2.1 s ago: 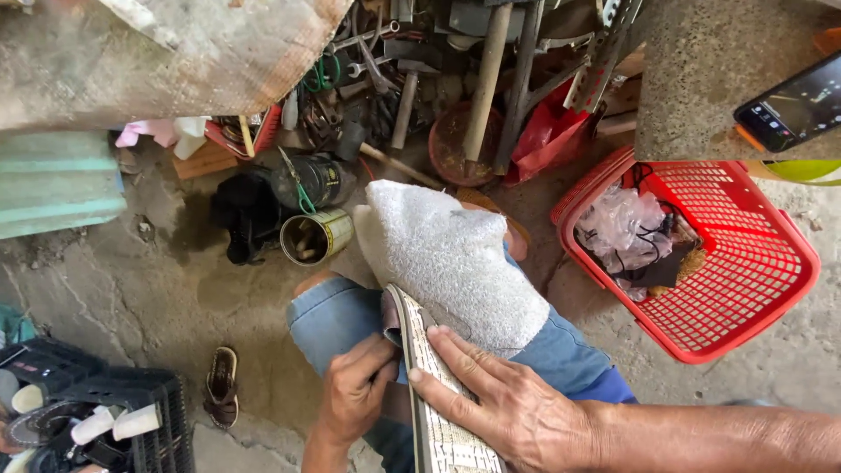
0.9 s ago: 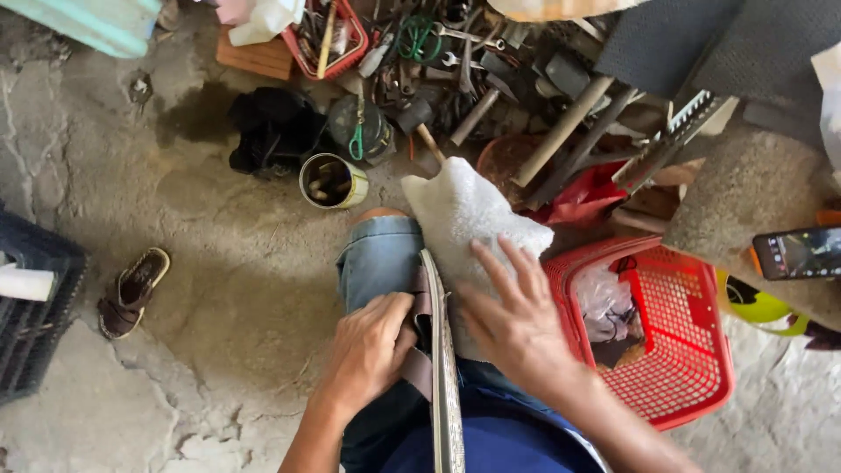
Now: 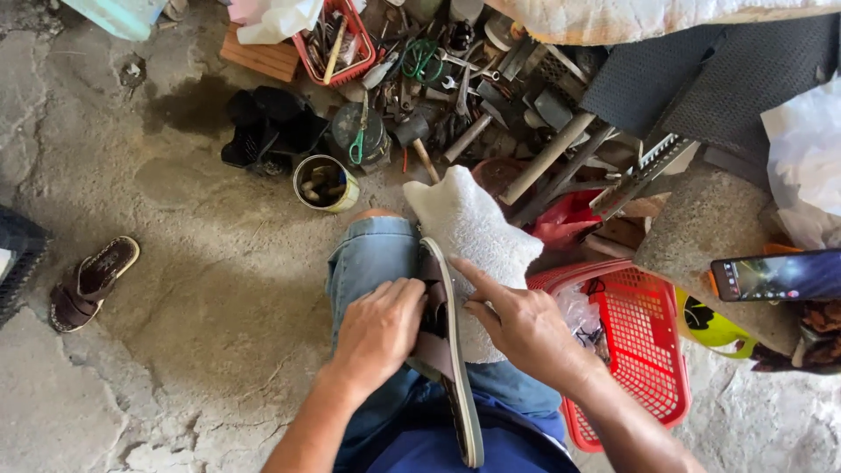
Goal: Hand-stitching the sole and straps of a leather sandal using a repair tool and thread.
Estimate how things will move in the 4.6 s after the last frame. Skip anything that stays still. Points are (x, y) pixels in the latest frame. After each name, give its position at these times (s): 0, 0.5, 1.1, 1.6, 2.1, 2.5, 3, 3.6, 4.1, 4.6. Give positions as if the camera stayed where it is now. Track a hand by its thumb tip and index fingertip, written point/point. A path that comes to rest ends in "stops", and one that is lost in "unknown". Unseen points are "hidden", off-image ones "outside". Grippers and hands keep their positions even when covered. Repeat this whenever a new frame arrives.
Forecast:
brown leather strap sandal: (447, 349) (450, 343) (451, 347) (441, 359) (451, 356) (452, 354) (461, 342) (469, 340) (475, 339) (477, 338)
stitching awl: hidden (384, 306) (355, 337) (371, 325) (375, 345) (384, 313) (407, 302) (446, 333) (454, 324) (448, 305)
left hand: (416, 299)/(419, 300) (417, 306)/(379, 320) (388, 330)/(343, 358) (400, 322)/(362, 345) (412, 335)/(382, 349) (413, 301)/(416, 300) (431, 301)/(419, 309) (432, 327)/(442, 296) (446, 318)/(458, 282) (454, 292)/(456, 292)
right hand: (471, 306)/(456, 261) (500, 293)/(436, 260) (476, 316)/(461, 272) (439, 324)/(430, 298) (415, 298)/(414, 292) (425, 297)/(418, 282) (469, 303)/(473, 288) (478, 301)/(468, 277) (478, 299)/(467, 279) (485, 303)/(495, 268)

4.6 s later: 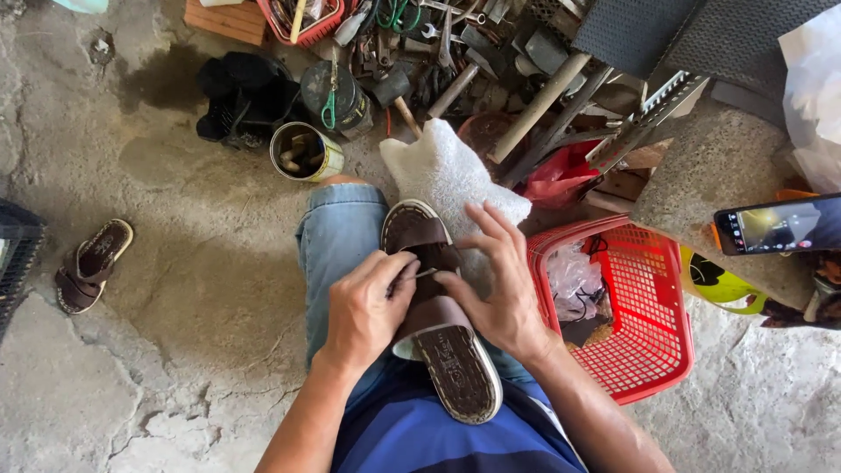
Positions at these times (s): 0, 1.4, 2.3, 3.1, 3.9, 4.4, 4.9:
brown leather strap sandal: (439, 310) (428, 331) (454, 330) (480, 321) (493, 297) (507, 343) (449, 383)
stitching awl: (410, 277) (389, 286) (402, 291) (423, 288) (386, 285) hidden hidden
left hand: (416, 263)/(418, 263) (405, 282)/(406, 277) (423, 281)/(425, 280) (433, 281)/(433, 275) (420, 271)/(405, 228) (391, 275)/(393, 231) (312, 342)/(313, 281)
right hand: (446, 273)/(454, 236) (517, 340)/(498, 334) (516, 377)/(512, 305) (554, 369)/(532, 361) (606, 317)/(558, 308) (626, 289)/(609, 292) (418, 326)/(401, 296)

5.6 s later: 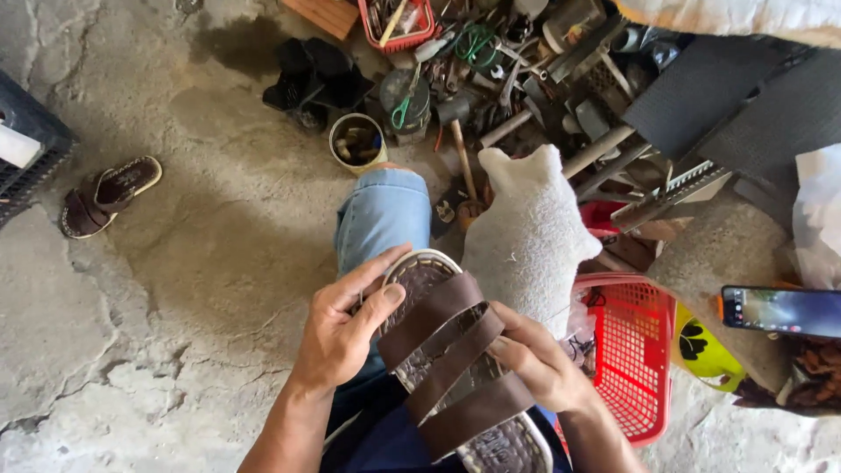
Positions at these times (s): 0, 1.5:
brown leather strap sandal: (457, 368) (497, 354)
left hand: (399, 292)/(408, 252) (459, 282)/(468, 239)
right hand: (500, 345)/(487, 315) (567, 361)/(497, 336)

